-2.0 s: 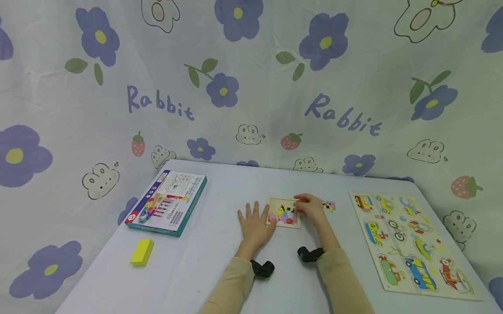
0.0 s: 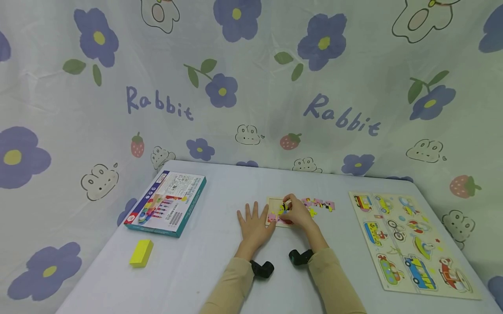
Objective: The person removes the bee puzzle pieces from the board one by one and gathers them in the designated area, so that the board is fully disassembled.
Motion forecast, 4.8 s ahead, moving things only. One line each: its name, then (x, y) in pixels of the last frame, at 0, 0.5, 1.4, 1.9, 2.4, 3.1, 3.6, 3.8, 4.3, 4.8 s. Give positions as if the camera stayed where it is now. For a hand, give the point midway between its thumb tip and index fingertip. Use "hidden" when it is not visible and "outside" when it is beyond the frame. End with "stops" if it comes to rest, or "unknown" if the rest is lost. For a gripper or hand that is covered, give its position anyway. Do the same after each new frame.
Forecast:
yellow and black striped bee puzzle piece: (283, 209) (287, 206) (300, 204) (312, 208) (321, 210) stops
right hand: (277, 211) (280, 207) (301, 204) (314, 207) (322, 211) (322, 211) (308, 201) (301, 202) (291, 209) (289, 215)

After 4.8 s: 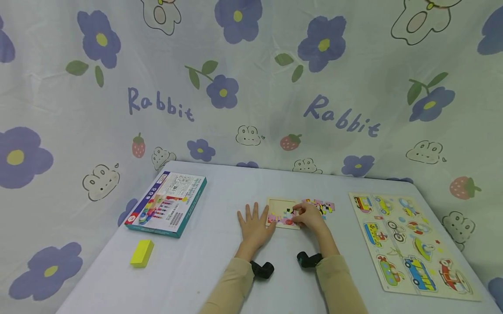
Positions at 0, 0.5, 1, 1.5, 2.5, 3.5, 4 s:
black and white bee face puzzle piece: (291, 211) (292, 210) (294, 207) (311, 205) (332, 214) (329, 212) (334, 215)
right hand: (289, 216) (290, 213) (294, 208) (314, 204) (336, 214) (326, 206) (299, 201)

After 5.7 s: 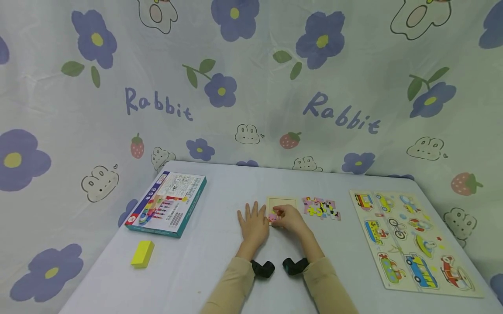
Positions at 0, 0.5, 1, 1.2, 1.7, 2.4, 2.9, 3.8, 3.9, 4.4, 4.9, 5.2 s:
pink corner puzzle piece: (273, 217) (274, 216) (276, 213) (283, 209) (304, 211) (310, 222) (310, 222) hidden hidden hidden hidden hidden
right hand: (268, 219) (268, 219) (272, 213) (280, 207) (302, 207) (310, 221) (309, 222) (292, 211) (289, 212) (278, 218) stops

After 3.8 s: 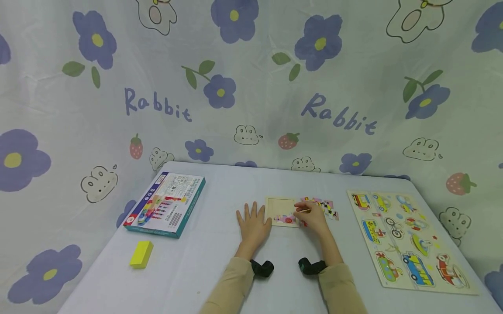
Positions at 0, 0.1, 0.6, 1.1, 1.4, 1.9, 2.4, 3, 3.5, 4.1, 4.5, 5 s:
pink patterned edge puzzle piece: (281, 218) (281, 218) (280, 218) (281, 218) (282, 218) (283, 215) (302, 210) (321, 220) stops
right hand: (291, 211) (287, 212) (277, 218) (275, 222) (275, 222) (278, 216) (299, 209) (319, 220) (318, 224) (314, 218) (300, 214) (288, 218)

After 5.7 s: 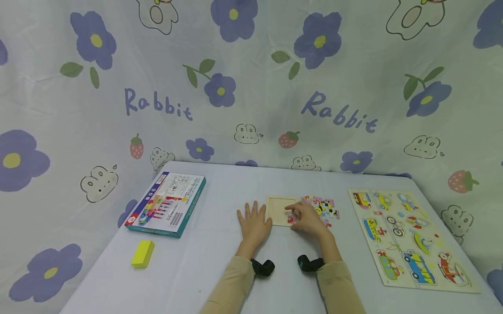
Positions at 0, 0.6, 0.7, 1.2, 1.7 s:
pink corner puzzle piece with red flower: (292, 218) (299, 215) (303, 214) (332, 220) (333, 223)
right hand: (284, 220) (296, 208) (301, 207) (331, 210) (334, 217)

